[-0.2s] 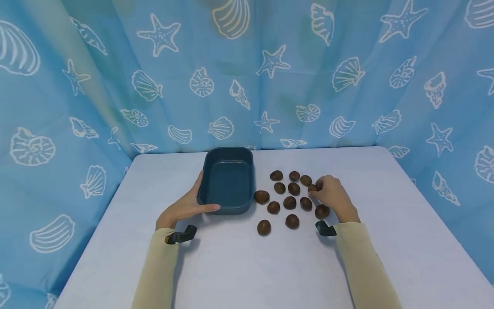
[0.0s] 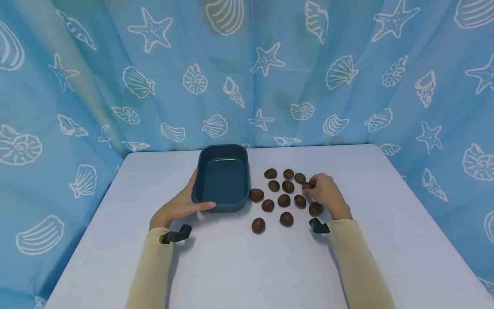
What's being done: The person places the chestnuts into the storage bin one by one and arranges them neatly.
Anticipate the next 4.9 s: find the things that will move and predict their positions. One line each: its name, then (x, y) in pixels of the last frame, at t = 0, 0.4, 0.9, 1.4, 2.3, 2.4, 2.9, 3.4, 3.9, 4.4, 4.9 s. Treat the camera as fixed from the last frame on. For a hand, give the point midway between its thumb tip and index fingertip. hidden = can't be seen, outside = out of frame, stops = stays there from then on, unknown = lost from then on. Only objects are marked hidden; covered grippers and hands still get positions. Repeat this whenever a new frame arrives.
brown chestnut: (306, 186) (306, 185) (306, 179) (295, 174) (260, 167) (255, 167) (234, 172) (221, 177) (214, 184) (211, 192) (211, 195)
right hand: (308, 188) (307, 187) (307, 178) (299, 174) (265, 167) (261, 167) (241, 171) (228, 176) (219, 184) (217, 191) (218, 194)

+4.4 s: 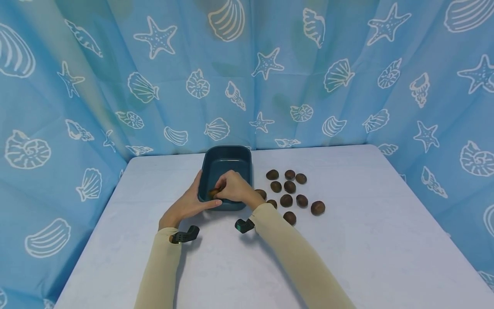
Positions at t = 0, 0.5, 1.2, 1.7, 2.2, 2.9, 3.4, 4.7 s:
right hand: (220, 192) (221, 196) (226, 181) (269, 166) (292, 170) (296, 179) stops

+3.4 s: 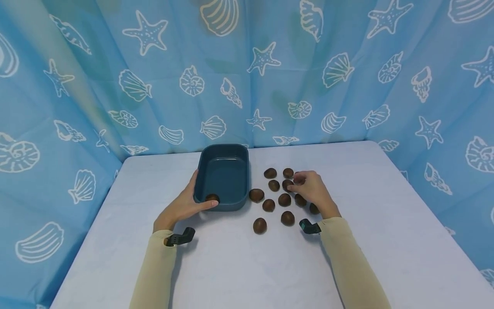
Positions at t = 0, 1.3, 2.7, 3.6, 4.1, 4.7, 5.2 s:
brown chestnut: (287, 185) (288, 181) (263, 175) (235, 180) (226, 187) (226, 193) (226, 196)
right hand: (292, 182) (292, 181) (269, 174) (241, 179) (232, 185) (230, 192) (231, 194)

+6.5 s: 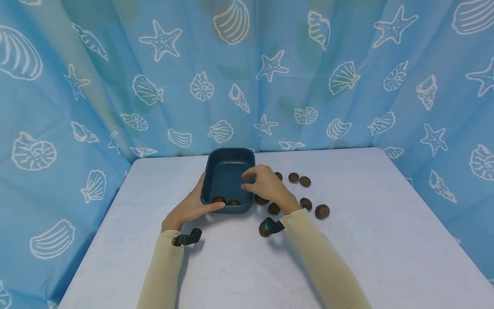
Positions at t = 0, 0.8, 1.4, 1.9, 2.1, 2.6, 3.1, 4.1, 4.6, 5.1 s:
large brown chestnut: (261, 200) (261, 200) (261, 200) (262, 198) (262, 197) (262, 198) (265, 188) (250, 173) (236, 176) (227, 182)
right hand: (245, 181) (272, 177) (270, 188) (265, 196) (264, 198) (265, 198) (268, 189) (254, 173) (240, 177) (231, 182)

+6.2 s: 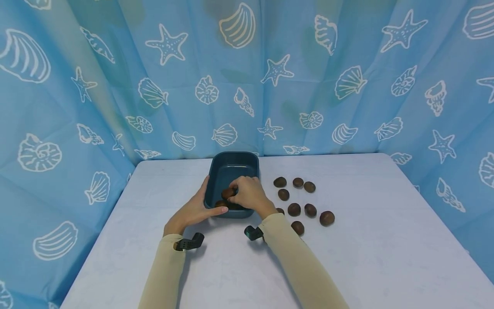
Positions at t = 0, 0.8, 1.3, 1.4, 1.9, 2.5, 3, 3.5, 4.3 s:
brown chestnut: (283, 195) (283, 195) (283, 195) (283, 195) (283, 195) (283, 195) (284, 193) (284, 193) (271, 185)
right hand: (233, 192) (235, 187) (265, 174) (273, 174) (286, 178) (288, 186) (286, 190) (286, 191) (273, 184)

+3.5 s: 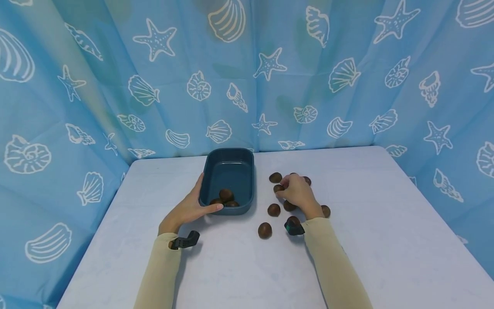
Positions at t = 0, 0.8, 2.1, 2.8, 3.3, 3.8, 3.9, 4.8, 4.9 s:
brown chestnut: (279, 189) (265, 181) (241, 192) (240, 197) stops
right hand: (282, 187) (268, 180) (244, 191) (243, 194) (250, 182) (272, 182) (278, 183) (305, 200) (306, 201)

